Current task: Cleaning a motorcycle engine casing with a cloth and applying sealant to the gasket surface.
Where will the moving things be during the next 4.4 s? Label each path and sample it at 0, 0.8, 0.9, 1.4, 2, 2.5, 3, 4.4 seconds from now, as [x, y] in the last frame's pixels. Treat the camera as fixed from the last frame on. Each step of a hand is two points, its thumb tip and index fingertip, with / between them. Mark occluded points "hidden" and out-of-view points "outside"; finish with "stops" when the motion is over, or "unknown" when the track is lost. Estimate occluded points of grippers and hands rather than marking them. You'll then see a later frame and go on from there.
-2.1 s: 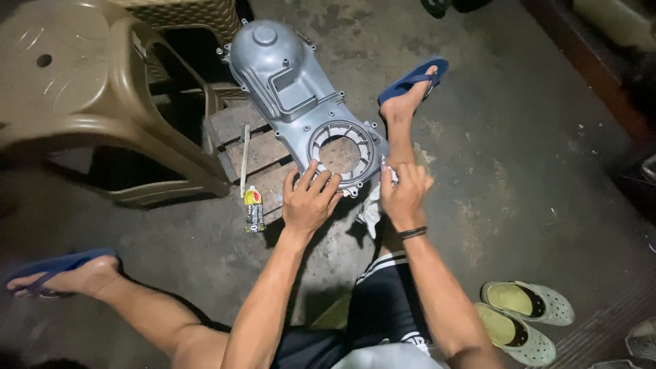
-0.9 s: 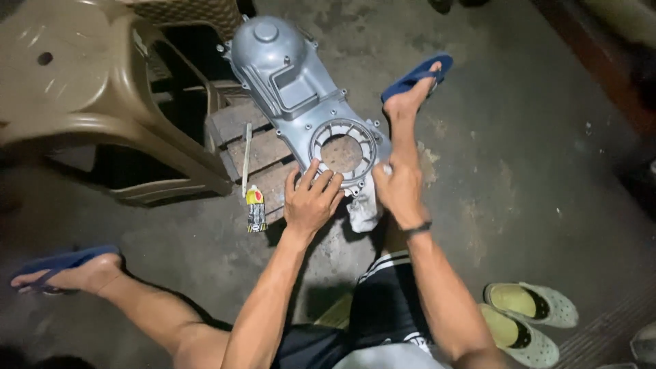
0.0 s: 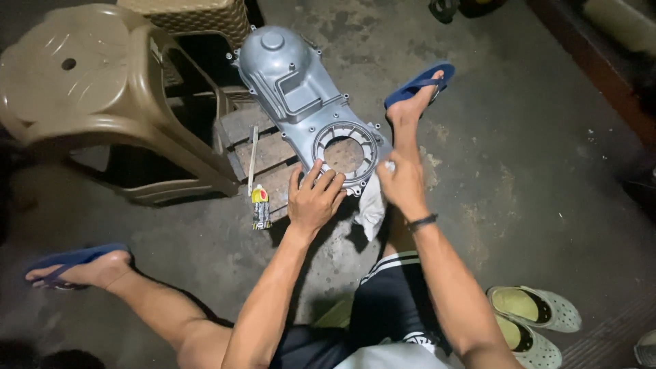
stained white cloth: [372, 205] [382, 180] [374, 187] [363, 201] [363, 214] [369, 212] [368, 210] [372, 198]
right hand: [382, 164]/[387, 168] [392, 149]/[397, 152] [381, 168]/[387, 173] [372, 187]/[373, 187] [375, 193]/[377, 192] [385, 181]/[385, 181] [385, 181]/[386, 181] [387, 180]/[391, 181]

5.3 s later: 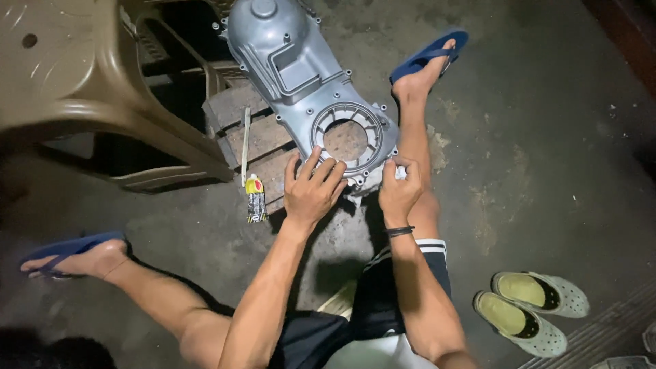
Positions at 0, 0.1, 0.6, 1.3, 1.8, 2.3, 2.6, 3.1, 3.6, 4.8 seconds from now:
stained white cloth: [373, 184] [364, 192] [376, 190] [373, 192] [371, 194] [370, 197] [406, 174] [393, 164] [388, 168] [356, 194]
right hand: [391, 161]/[393, 160] [380, 171]/[382, 170] [389, 160]/[392, 161] [394, 143]/[400, 152] [384, 154]/[390, 157] [387, 167]/[397, 95] [430, 141]/[431, 136] [396, 126]/[397, 122] [395, 141]/[397, 139] [374, 173]/[375, 171]

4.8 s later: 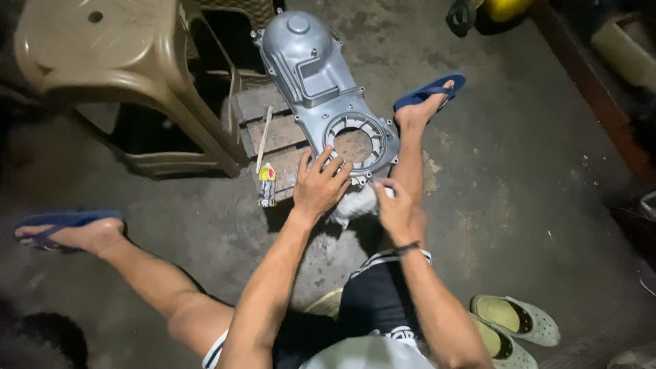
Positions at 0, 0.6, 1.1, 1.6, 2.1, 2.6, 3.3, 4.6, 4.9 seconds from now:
silver engine casing: [326, 97] [338, 89] [335, 86] [338, 84] [330, 90] [326, 91] [319, 97] [333, 105] [338, 103]
stained white cloth: [358, 203] [401, 206] [403, 187] [409, 120] [404, 130] [391, 167] [374, 205] [375, 203] [407, 190]
left hand: [352, 176]/[348, 162] [364, 140]/[352, 112] [351, 124]/[345, 95] [356, 134]/[349, 107] [352, 142]/[347, 116] [347, 165]/[346, 145] [336, 184]/[339, 165] [288, 110]/[305, 94] [309, 103]/[315, 92]
right hand: [377, 185]/[378, 184] [425, 192]/[422, 184] [434, 175]/[435, 171] [395, 147]/[399, 120] [398, 156]/[398, 126] [394, 179]/[396, 167] [391, 169]/[396, 168] [391, 172]/[392, 174] [426, 154]/[423, 153]

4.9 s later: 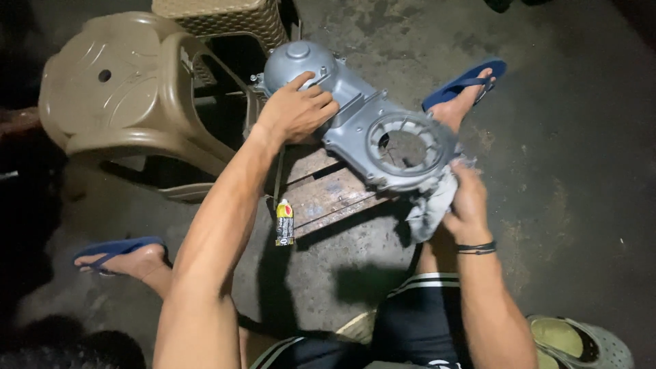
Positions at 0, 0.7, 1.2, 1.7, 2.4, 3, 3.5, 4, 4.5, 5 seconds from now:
silver engine casing: [351, 115] [301, 103] [301, 114] [298, 131] stops
stained white cloth: [435, 203] [355, 198] [326, 206] [447, 243] [396, 245] [352, 272] [378, 265] [379, 250] [350, 239] [374, 210]
white toothbrush: [279, 176] hidden hidden [431, 200] [385, 190] [327, 210] [103, 83] [100, 98] stops
yellow and black sealant tube: [285, 222] [285, 222] [285, 222] [285, 222] [285, 222] [285, 222] [285, 222] [285, 222] [278, 230] [275, 232]
left hand: [319, 118]/[324, 107] [325, 129]/[314, 88] [322, 144]/[303, 108] [322, 163]/[311, 135] [344, 214]/[329, 198] [340, 250]/[336, 243] [115, 133]/[116, 131] [112, 124]/[84, 119] [292, 235]/[273, 226] [285, 243]/[278, 234]
right hand: [455, 163]/[453, 160] [287, 198]/[297, 196] [308, 192]/[315, 187] [447, 220]/[435, 211] [389, 234]/[386, 216] [353, 252]/[344, 232] [376, 247]/[371, 237] [383, 233]/[375, 223] [363, 221]/[354, 215] [325, 210]/[321, 187]

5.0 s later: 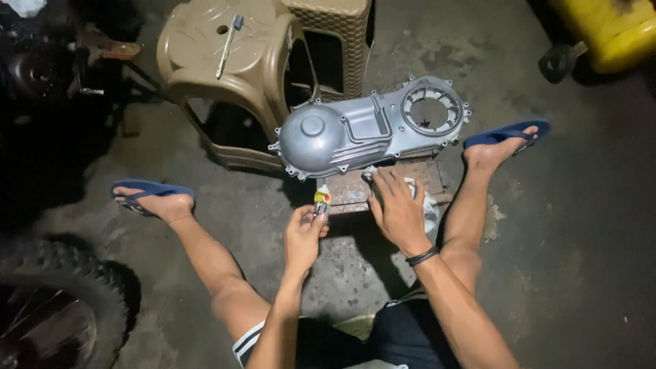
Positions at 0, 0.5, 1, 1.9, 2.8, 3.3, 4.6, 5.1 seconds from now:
stained white cloth: [418, 203] [382, 190] [431, 182] [412, 177] stops
yellow and black sealant tube: [321, 202] [327, 208] [320, 217] [366, 223] [375, 220] [374, 223] [377, 237] [365, 233]
left hand: [322, 217]/[316, 209] [329, 222]/[321, 215] [322, 229]/[314, 222] [370, 242]/[361, 229] [375, 243]/[368, 232] [377, 243]/[369, 230] [376, 249]/[371, 241] [345, 219]/[368, 228]
right hand: [371, 195]/[373, 174] [388, 191]/[392, 191] [400, 194]/[386, 177] [376, 246]/[375, 235] [379, 240]/[379, 236] [379, 240]/[378, 237] [383, 245]/[379, 240] [368, 257]/[370, 243]

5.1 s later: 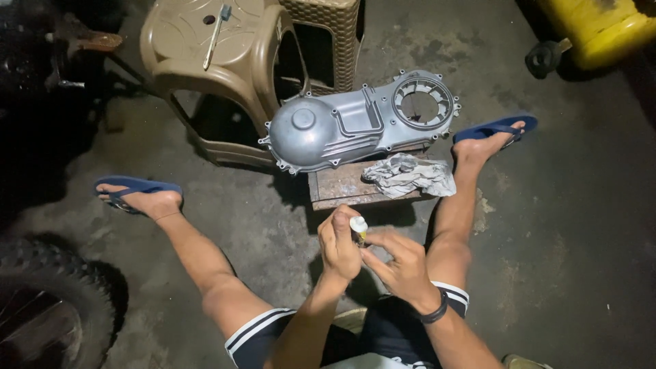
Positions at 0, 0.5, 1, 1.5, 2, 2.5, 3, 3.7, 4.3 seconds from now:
yellow and black sealant tube: [359, 231] [363, 238] [363, 234] [363, 232] [349, 209] [354, 191] [361, 193] stops
left hand: [340, 216]/[362, 225] [344, 216]/[360, 241] [351, 214]/[358, 242] [352, 210]/[359, 241] [342, 195]/[342, 213] [350, 173]/[346, 190] [356, 178]/[350, 193] stops
right hand: [363, 254]/[365, 241] [371, 239]/[367, 222] [370, 238]/[366, 224] [371, 233]/[367, 219] [385, 225]/[387, 191] [398, 159]/[407, 139] [404, 159]/[414, 137] [430, 152]/[430, 136] [457, 137]/[468, 121]

